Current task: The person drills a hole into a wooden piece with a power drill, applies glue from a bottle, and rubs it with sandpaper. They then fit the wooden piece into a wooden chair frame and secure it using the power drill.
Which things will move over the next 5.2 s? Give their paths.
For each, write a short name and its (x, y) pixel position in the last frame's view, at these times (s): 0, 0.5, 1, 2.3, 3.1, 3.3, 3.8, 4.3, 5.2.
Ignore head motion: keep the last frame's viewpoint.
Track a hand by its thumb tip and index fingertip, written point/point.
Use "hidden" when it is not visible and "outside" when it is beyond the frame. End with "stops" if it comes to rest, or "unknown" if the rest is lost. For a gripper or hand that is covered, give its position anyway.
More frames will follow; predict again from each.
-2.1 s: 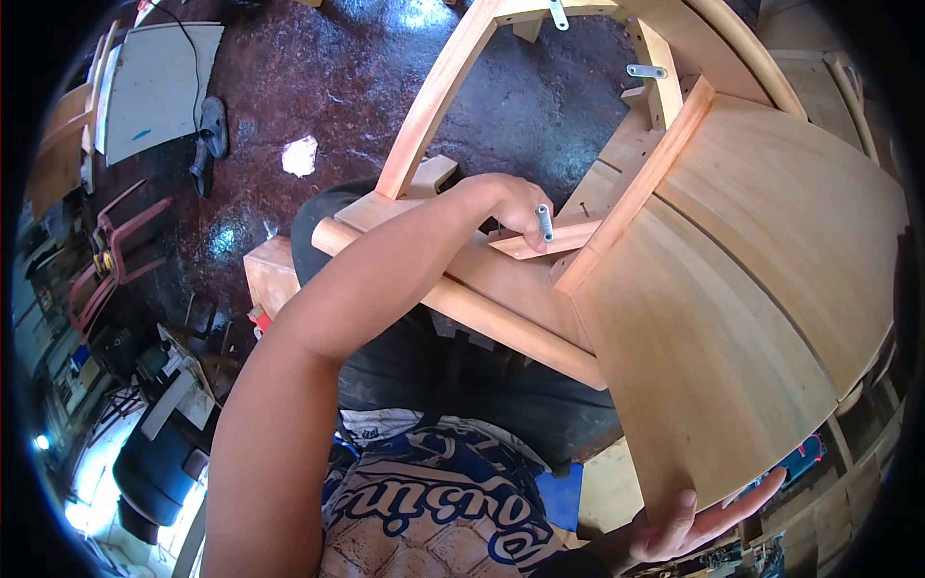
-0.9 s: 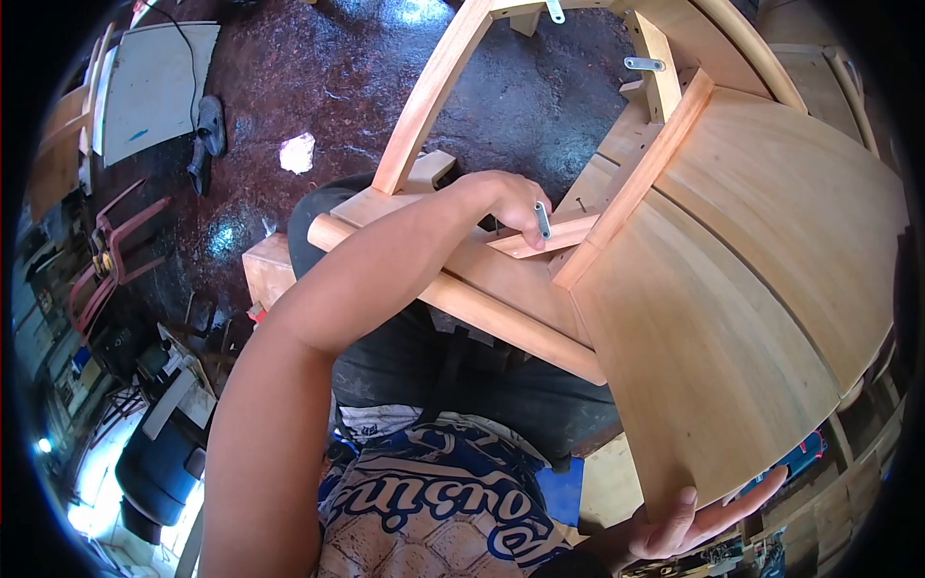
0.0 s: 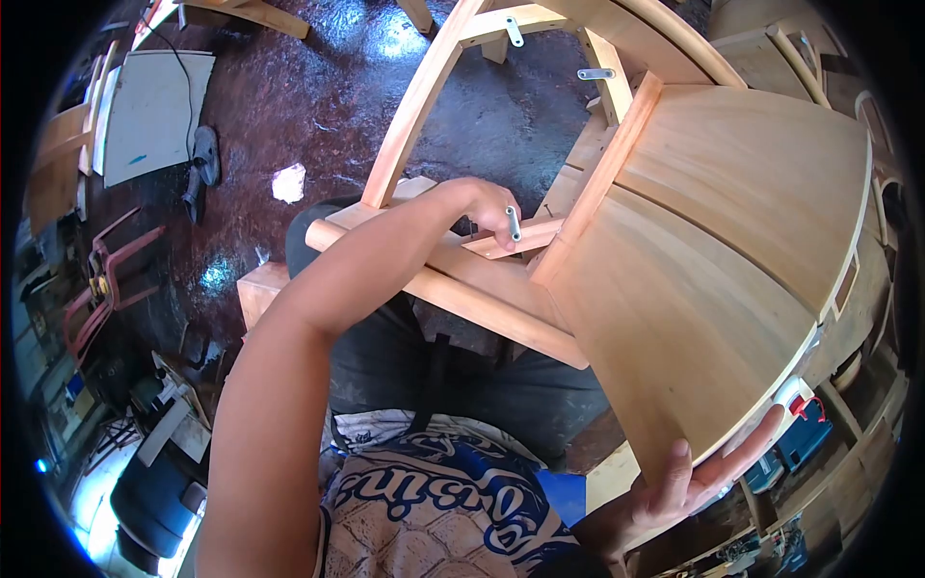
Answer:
wooden chair frame: (603, 181) (600, 177) (599, 179) (616, 198) (602, 187) (601, 187) (602, 186) (604, 185) (617, 203)

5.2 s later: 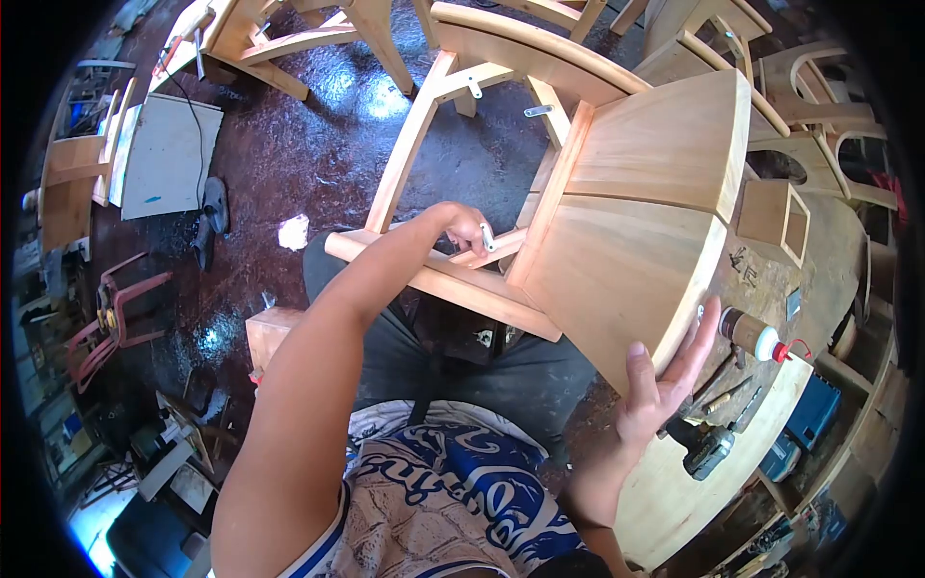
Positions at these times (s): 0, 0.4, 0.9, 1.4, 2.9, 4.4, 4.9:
wooden chair frame: (555, 195) (547, 214) (537, 210) (485, 189) (586, 288) (573, 278) (573, 281)
wooden corner brace with metal tab: (490, 250) (488, 204) (267, 237) (242, 119) (301, 106) (489, 259) (485, 274)
left hand: (483, 259)/(487, 249) (483, 214)/(485, 207) (278, 234)/(266, 230) (248, 119)/(249, 117) (290, 116)/(310, 93) (477, 260)/(483, 247) (472, 273)/(479, 260)
right hand: (637, 345)/(710, 303) (636, 352)/(710, 293) (684, 248)/(739, 184) (574, 234)/(671, 184) (619, 415)/(647, 384) (630, 259)/(620, 227) (629, 260)/(620, 228)

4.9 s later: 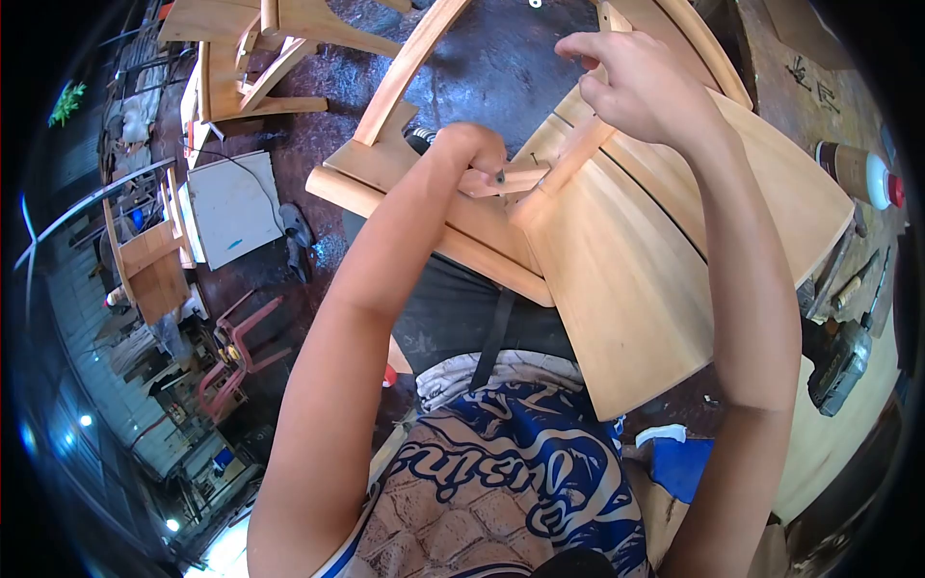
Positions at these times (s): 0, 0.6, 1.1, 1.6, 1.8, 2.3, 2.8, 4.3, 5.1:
wooden chair frame: (585, 147) (584, 148) (584, 149) (581, 149) (581, 149) (580, 149) (579, 155) (610, 134) (606, 137)
right hand: (600, 77)/(573, 47) (596, 74)/(569, 41) (615, 80)/(567, 62) (598, 74)/(573, 40) (598, 75)/(573, 42) (596, 75)/(570, 41) (581, 102)/(563, 88) (554, 165)/(549, 162) (554, 163)/(548, 162)

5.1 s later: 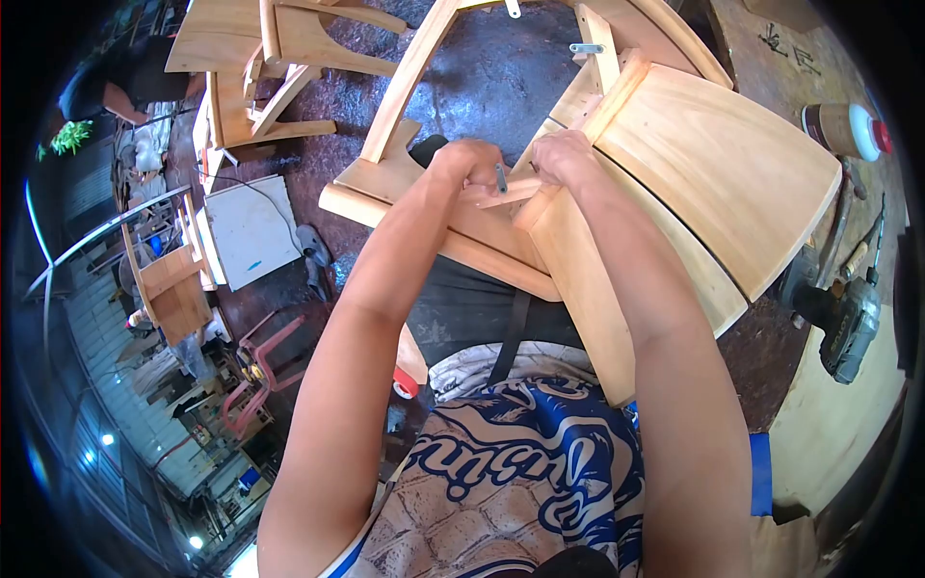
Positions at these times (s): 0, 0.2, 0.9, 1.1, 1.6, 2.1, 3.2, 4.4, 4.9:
wooden chair frame: (596, 133) (597, 132) (597, 128) (597, 125) (582, 147) (580, 144) (573, 142) (558, 139) (554, 137)
wooden corner brace with metal tab: (509, 191) (510, 191) (507, 193) (511, 191) (520, 187) (529, 188) (488, 189) stops
cordless power drill: (844, 324) (844, 324) (844, 324) (844, 324) (844, 324) (844, 324) (547, 68) (494, 84) (488, 88)
left hand: (486, 194)/(502, 177) (487, 193)/(500, 181) (507, 193)/(508, 178) (509, 192)/(503, 176) (509, 193)/(502, 173) (513, 187)/(504, 165) (522, 209)/(521, 179) (519, 208)/(511, 175) (522, 207)/(511, 174)
right hand: (549, 163)/(544, 163) (549, 164)/(543, 162) (548, 165)/(546, 163) (555, 166)/(548, 154) (753, 349)/(746, 339) (793, 316)/(821, 319) (570, 96)/(551, 62) (519, 92)/(521, 90) (519, 93)/(518, 96)

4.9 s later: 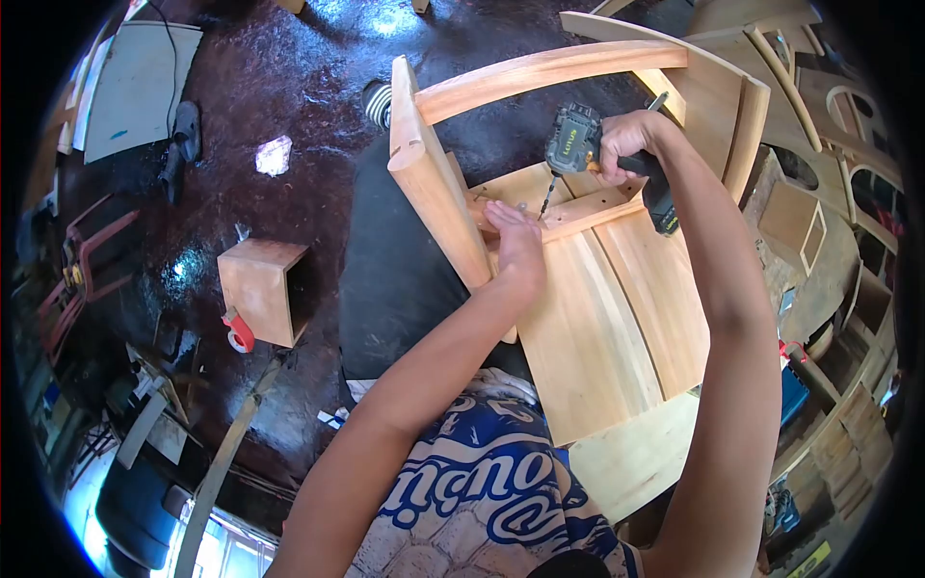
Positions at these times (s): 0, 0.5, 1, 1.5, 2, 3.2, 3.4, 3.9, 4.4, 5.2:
wooden corner brace with metal tab: (493, 215) (491, 215) (491, 214) (491, 214) (489, 211) (515, 227) stops
cordless power drill: (580, 142) (586, 143) (583, 143) (578, 142) (572, 143) (607, 159) (594, 157) (594, 160) (589, 157) (574, 145)
right hand: (613, 181)/(604, 178) (605, 178)/(608, 172) (602, 175)/(598, 168) (599, 172)/(600, 165) (601, 176)/(600, 169) (626, 201)/(628, 196) (614, 193)/(613, 187) (613, 194)/(613, 190) (612, 193)/(607, 182) (603, 178)/(602, 176)

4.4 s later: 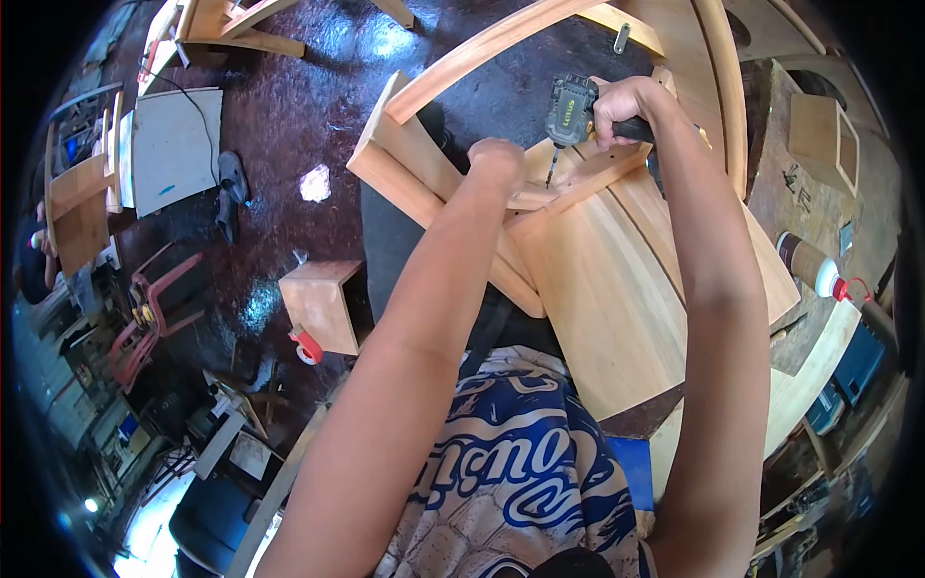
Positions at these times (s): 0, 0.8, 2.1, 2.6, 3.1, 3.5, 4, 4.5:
cordless power drill: (575, 113) (553, 105) (553, 106) (552, 108) (553, 110) (556, 110) (567, 114) (576, 120)
left hand: (509, 193)/(504, 173) (509, 187)/(508, 171) (510, 179)/(510, 168) (511, 182)/(511, 168) (510, 182)/(512, 169) (511, 184)/(513, 169) (536, 86)/(537, 82) (585, 70)/(580, 84)
right hand: (604, 142)/(599, 133) (588, 127)/(587, 126) (588, 125)/(586, 124) (588, 128)/(585, 129) (588, 133)/(585, 133) (593, 133)/(592, 131) (598, 144)/(599, 141) (604, 143)/(602, 142)

